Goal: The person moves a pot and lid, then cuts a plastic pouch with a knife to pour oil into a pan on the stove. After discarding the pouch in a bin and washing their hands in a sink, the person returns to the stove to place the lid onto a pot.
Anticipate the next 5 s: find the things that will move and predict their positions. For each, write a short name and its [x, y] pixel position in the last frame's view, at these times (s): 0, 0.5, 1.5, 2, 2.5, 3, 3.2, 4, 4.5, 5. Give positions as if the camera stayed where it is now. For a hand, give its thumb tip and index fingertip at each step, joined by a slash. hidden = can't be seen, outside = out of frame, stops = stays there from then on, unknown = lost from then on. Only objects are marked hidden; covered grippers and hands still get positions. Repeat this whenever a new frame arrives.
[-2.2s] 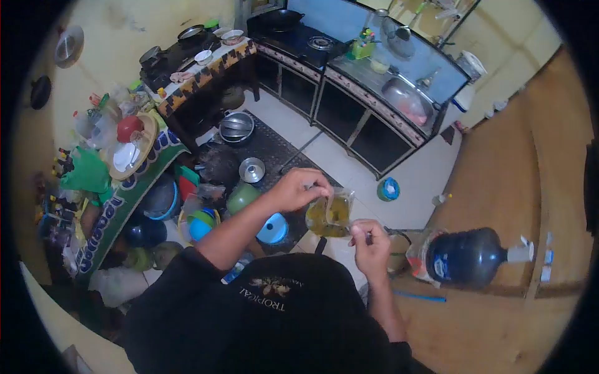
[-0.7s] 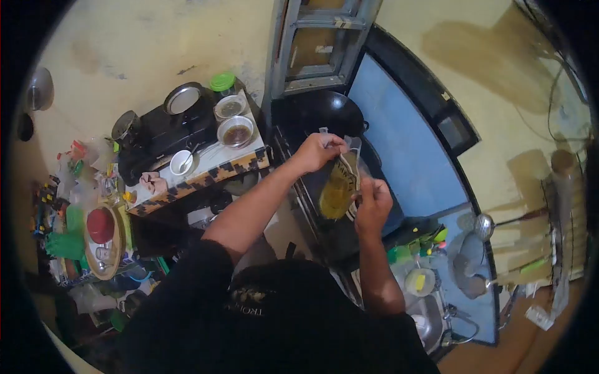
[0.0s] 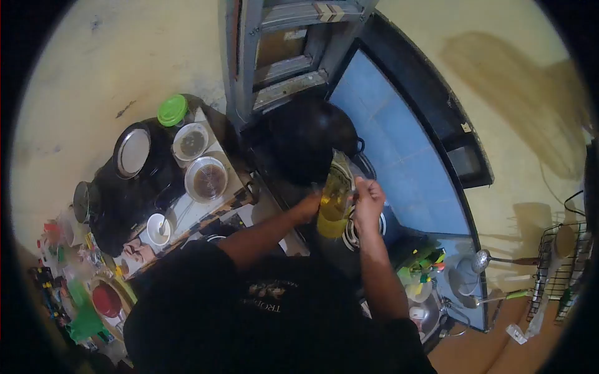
clear plastic oil pouch with yellow label: [336, 196] [327, 194] [328, 197] [327, 196] [329, 195] [333, 185] [337, 183] [340, 179] stops
left hand: [330, 194]/[338, 197] [319, 193]/[330, 202] [315, 198]/[327, 207] [314, 195]/[327, 204] [314, 195]/[329, 205] [315, 183]/[326, 195] [311, 182]/[318, 192] [262, 174]/[263, 175] [262, 173]/[265, 175] [298, 211]/[296, 205]
right hand: [361, 179]/[359, 187] [346, 163]/[345, 169] [343, 158]/[343, 163] [342, 156]/[341, 159] [342, 151]/[341, 155] [337, 167]/[338, 170] [346, 168]/[345, 170] [354, 163]/[353, 159] [355, 159]/[356, 154] [354, 158]/[353, 152]

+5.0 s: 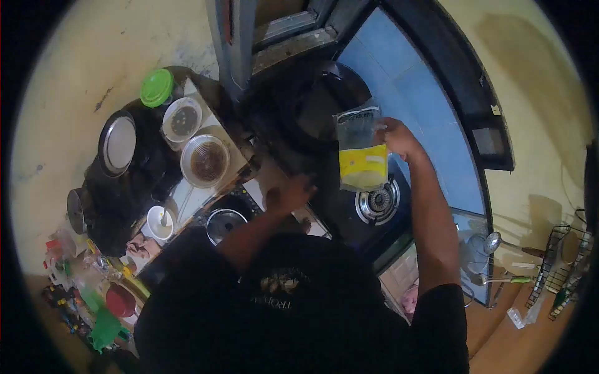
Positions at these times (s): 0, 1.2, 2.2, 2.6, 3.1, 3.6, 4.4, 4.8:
clear plastic oil pouch with yellow label: [361, 151] [362, 142] [349, 137] [345, 134] [350, 135] [342, 135] stops
left hand: [310, 187]/[307, 179] [359, 155]/[362, 147] [353, 160]/[360, 153] [350, 150]/[359, 145] [351, 156]/[360, 150] [347, 146]/[349, 134] [345, 137]/[335, 115] [342, 143]/[336, 120]
right hand: [378, 133]/[375, 125] [370, 163]/[375, 152] [376, 152]/[378, 142] [374, 159]/[370, 143] [369, 144]/[368, 139] [355, 149]/[357, 127] [353, 125]/[356, 106] [363, 111]/[357, 112]

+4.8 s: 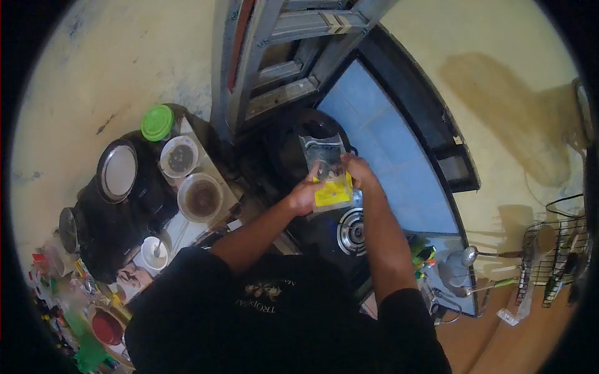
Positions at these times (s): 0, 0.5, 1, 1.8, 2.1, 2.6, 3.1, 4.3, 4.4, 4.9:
left hand: [325, 182]/[319, 163] [344, 192]/[335, 173] [334, 183]/[321, 165] [327, 163]/[332, 169] [334, 171]/[340, 174] [331, 167]/[336, 168] [329, 167]/[333, 168] [328, 184]/[336, 196] [327, 197]/[333, 207] [326, 200]/[331, 201]
right hand: [342, 154]/[337, 155] [341, 168]/[342, 158] [346, 185]/[345, 177] [337, 187]/[339, 181] [327, 188]/[329, 182] [338, 191]/[341, 175] [332, 195]/[339, 176] [326, 192]/[324, 195] stops

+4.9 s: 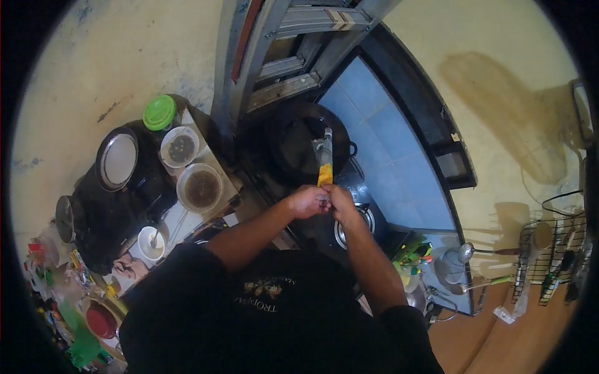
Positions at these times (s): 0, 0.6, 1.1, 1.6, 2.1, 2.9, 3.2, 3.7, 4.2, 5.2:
clear plastic oil pouch with yellow label: [324, 166] [319, 168] [320, 177] [323, 181] [327, 177] [319, 165] [324, 171] [328, 176] [329, 174] [315, 163]
left hand: [326, 192]/[331, 193] [323, 196]/[322, 198] [324, 207]/[327, 209] [328, 208]/[331, 211] [326, 199]/[333, 200] [324, 187]/[326, 189] [327, 201]/[330, 200] [331, 198]/[334, 200] [329, 192]/[329, 199] [317, 185]/[319, 192]
right hand: [323, 185]/[322, 189] [317, 182]/[312, 185] [318, 174]/[312, 177] [323, 161]/[317, 165] [325, 155]/[323, 158] [319, 180]/[313, 183] [322, 168]/[316, 171] [324, 157]/[319, 160] [326, 151]/[324, 156] [315, 166]/[310, 172]

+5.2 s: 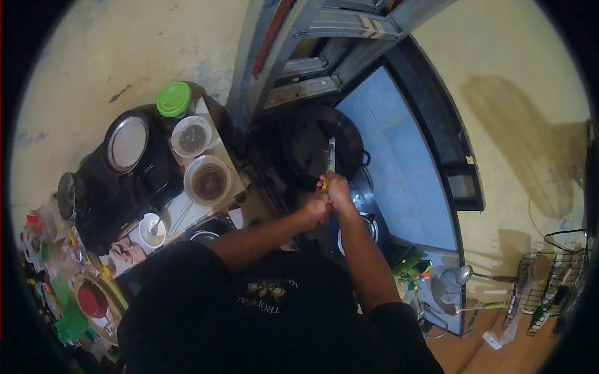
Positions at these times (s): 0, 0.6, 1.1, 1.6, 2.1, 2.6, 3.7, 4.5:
clear plastic oil pouch with yellow label: [328, 170] [330, 180] [336, 182] [337, 182] [336, 181] [334, 180] [328, 164] [333, 182]
left hand: [328, 193]/[329, 200] [330, 199]/[332, 208] [334, 199]/[337, 210] [336, 200]/[338, 209] [336, 199]/[338, 208] [324, 199]/[333, 205] [329, 189]/[332, 188] [331, 210]/[333, 212]
right hand: [328, 172]/[322, 178] [330, 165]/[325, 166] [334, 157]/[330, 160] [335, 154]/[332, 159] [335, 151]/[333, 156] [339, 147]/[334, 153] [321, 186]/[318, 190] [331, 168]/[327, 171]

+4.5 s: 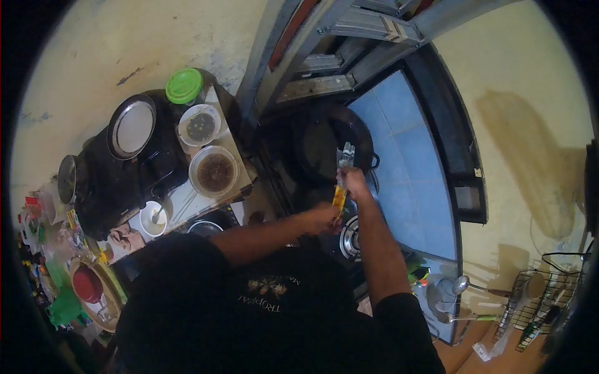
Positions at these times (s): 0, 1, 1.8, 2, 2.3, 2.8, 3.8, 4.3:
clear plastic oil pouch with yellow label: [342, 183] [335, 181] [337, 188] [338, 191] [341, 190] [343, 191] [343, 195] [332, 173]
left hand: [339, 211]/[340, 214] [339, 186]/[339, 196] [339, 193]/[342, 199] [340, 197]/[342, 203] [342, 197]/[346, 203] [343, 196]/[347, 203] [343, 202]/[347, 211] [330, 199]/[334, 203]
right hand: [341, 169]/[336, 171] [342, 162]/[336, 168] [341, 170]/[336, 171] [343, 168]/[338, 170] [344, 165]/[340, 167] [345, 163]/[342, 164] [349, 155]/[345, 161] [339, 161]/[332, 166]

